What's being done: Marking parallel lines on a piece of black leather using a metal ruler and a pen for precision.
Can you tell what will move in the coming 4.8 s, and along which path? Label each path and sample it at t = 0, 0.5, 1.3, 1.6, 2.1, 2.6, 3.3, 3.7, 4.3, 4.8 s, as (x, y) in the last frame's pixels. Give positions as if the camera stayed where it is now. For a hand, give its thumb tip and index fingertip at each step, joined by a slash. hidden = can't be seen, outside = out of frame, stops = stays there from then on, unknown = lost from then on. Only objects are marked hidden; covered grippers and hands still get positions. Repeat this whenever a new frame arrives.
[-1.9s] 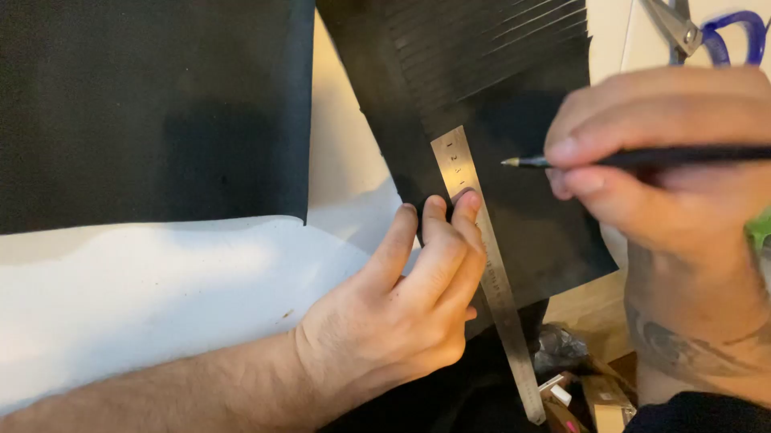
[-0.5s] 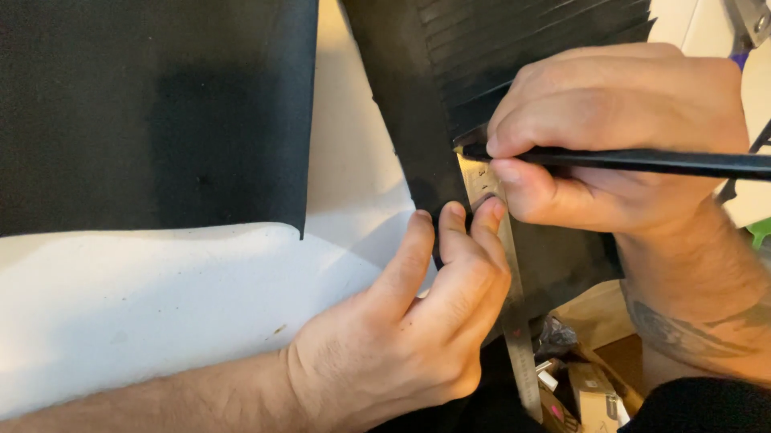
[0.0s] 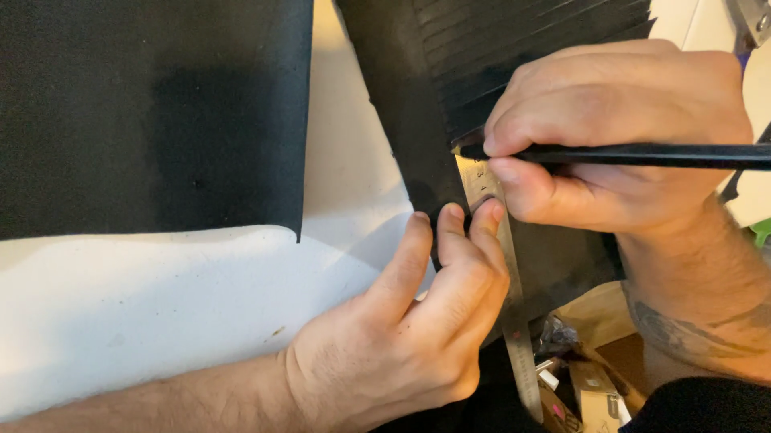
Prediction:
metal ruler: (510, 295) (510, 291) (511, 298) (510, 305) (497, 281) (496, 275) (552, 225) (586, 232) (580, 231) (577, 229)
black pen: (626, 154) (626, 140) (628, 147) outside (563, 403) (555, 405) (615, 389) (631, 379) (630, 373) (623, 373)
left hand: (487, 302)/(502, 215) (484, 302)/(504, 213) (486, 304)/(504, 218) (480, 307)/(494, 225) (489, 320)/(496, 236) (502, 320)/(506, 239) (506, 335)/(479, 250) (564, 287)/(628, 142) (566, 270)/(620, 139) (562, 265)/(623, 133)
right hand: (489, 168)/(504, 150) (494, 158)/(512, 141) (494, 165)/(506, 146) (770, 259)/(725, 220) (511, 381)/(549, 350) (509, 382)/(536, 353) (567, 351)/(601, 330) (579, 349)/(614, 327) (579, 347)/(609, 328) (571, 347)/(605, 325)

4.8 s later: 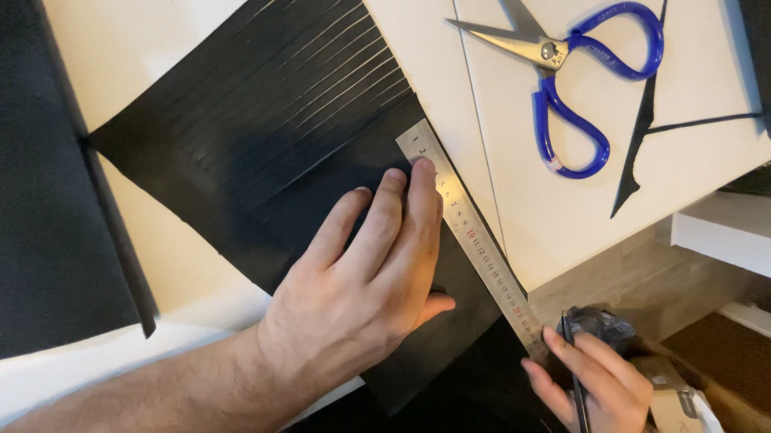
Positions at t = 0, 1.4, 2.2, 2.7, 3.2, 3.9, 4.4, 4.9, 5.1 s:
black pen: (577, 380) (603, 98) (601, 99) (600, 99) (591, 102) (590, 103) (598, 106) (592, 100) (591, 102)
left hand: (449, 294)/(430, 184) (462, 281)/(438, 187) (464, 277)/(437, 187) (465, 276)/(439, 188) (465, 277)/(438, 189) (463, 271)/(436, 186) stops
right hand: (527, 359)/(552, 333) (446, 126)/(459, 122) (442, 123)/(456, 120) (445, 118)/(462, 122) (439, 123)/(456, 120) (442, 120)/(461, 120) (439, 122)/(457, 126) (444, 119)/(460, 120) (442, 120)/(459, 120)

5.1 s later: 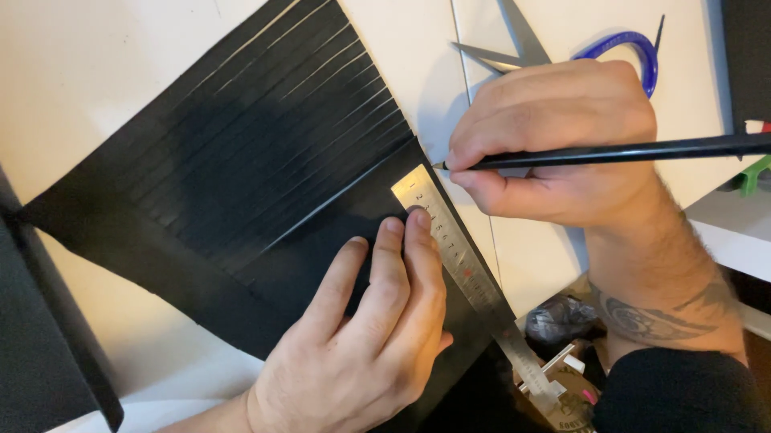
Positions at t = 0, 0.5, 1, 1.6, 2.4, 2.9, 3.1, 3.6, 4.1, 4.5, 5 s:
metal ruler: (482, 298) (481, 296) (488, 317) (483, 301) (481, 298) (478, 320) (484, 321) (486, 319) (480, 317) stops
black pen: (608, 154) (601, 154) (583, 374) (549, 413) (547, 410) (613, 405) (655, 326) (626, 170) (620, 176) (617, 177) (616, 170)
left hand: (464, 320)/(427, 230) (459, 319)/(430, 230) (454, 331)/(436, 244) (444, 334)/(424, 243) (443, 331)/(422, 245) (443, 330)/(423, 246) (454, 330)/(435, 247) (459, 329)/(436, 243) stops
right hand: (439, 162)/(458, 161) (434, 165)/(453, 164) (542, 334)/(534, 301) (511, 371)/(533, 351) (507, 370)/(531, 347) (602, 366)/(589, 310) (558, 292)/(550, 257) (445, 183)/(473, 178) (440, 182)/(466, 176) (442, 173)/(466, 177) (442, 173)/(468, 176)

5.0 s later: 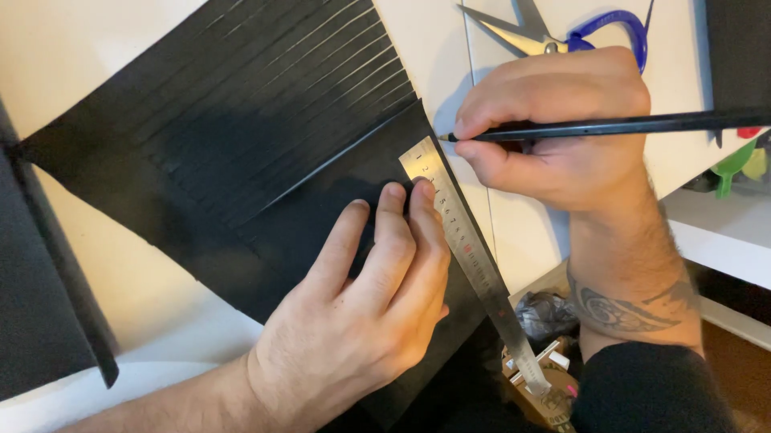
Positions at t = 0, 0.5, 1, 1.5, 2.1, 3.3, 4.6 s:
metal ruler: (478, 271) (481, 282) (477, 276) (479, 278) (477, 277) (475, 277) (495, 286)
black pen: (608, 125) (643, 126) (551, 394) (548, 390) (546, 393) (545, 394) (634, 137)
left hand: (460, 288)/(435, 201) (454, 294)/(435, 208) (441, 310)/(431, 218) (448, 305)/(441, 216) (446, 300)/(441, 212) (449, 302)/(438, 216) (459, 298)/(443, 214)
right hand: (444, 132)/(469, 137) (499, 153)/(506, 139) (504, 363)/(536, 329) (509, 358)/(526, 338) (507, 357)/(525, 334) (509, 357)/(525, 333) (469, 146)/(487, 141)

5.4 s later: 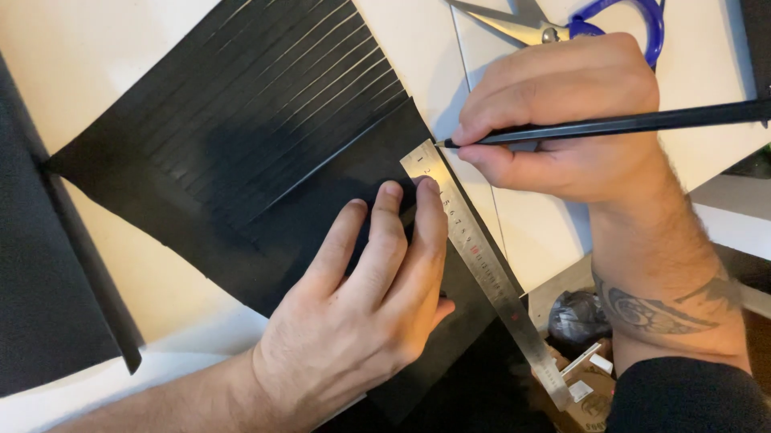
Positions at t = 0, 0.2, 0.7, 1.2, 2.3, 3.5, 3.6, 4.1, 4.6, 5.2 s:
metal ruler: (492, 274) (491, 274) (491, 273) (488, 272) (476, 294) (461, 282) (439, 279) (405, 324) stops
black pen: (611, 125) (610, 123) (609, 123) (608, 122) (589, 381) outside outside (526, 432) (515, 430) (516, 427)
left hand: (463, 287)/(435, 205) (461, 289)/(435, 206) (462, 288)/(434, 203) (462, 285)/(433, 203) (443, 304)/(427, 214) outside/(407, 365) outside/(401, 367) (347, 379)/(309, 317) (278, 408)/(301, 317) (291, 409)/(313, 311)
right hand: (447, 148)/(465, 137) (449, 141)/(466, 138) (449, 149)/(466, 137) (450, 146)/(467, 138) (535, 377)/(565, 319) (521, 395)/(538, 371) (507, 394)/(521, 368) (489, 402)/(498, 377) (481, 399)/(489, 377) (479, 399)/(490, 376)

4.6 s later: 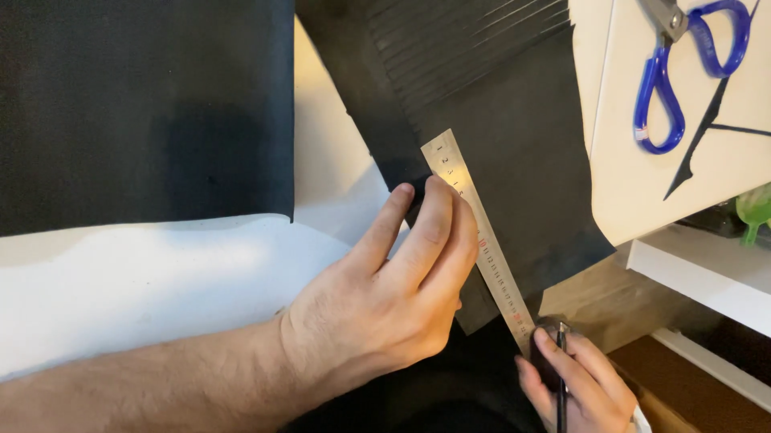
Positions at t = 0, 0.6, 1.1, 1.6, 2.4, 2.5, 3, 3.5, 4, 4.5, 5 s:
metal ruler: (493, 261) (493, 259) (493, 257) (493, 255) (493, 256) (493, 256) (493, 257) (504, 268) (508, 259) (505, 250) (495, 257)
black pen: (561, 382) (562, 380) (557, 375) (556, 374) (555, 375) (554, 376) (554, 376) (706, 276) (606, 90) (599, 110) (586, 121)
left hand: (451, 272)/(454, 209) (452, 281)/(462, 207) (452, 278)/(462, 203) (453, 276)/(463, 201) (452, 270)/(464, 200) (451, 270)/(464, 200) (454, 272)/(468, 198) (462, 275)/(471, 203) (470, 274)/(479, 199) (470, 263)/(479, 195) (462, 272)/(477, 201)
right hand: (525, 356)/(542, 332) (522, 356)/(542, 332) (517, 352)/(538, 330) (515, 354)/(535, 330) (511, 357)/(534, 331) (511, 358)/(534, 331) (509, 355)/(534, 331) (652, 269)/(649, 237) (519, 111)/(514, 104) (487, 131)/(501, 123) (492, 142)/(495, 130)

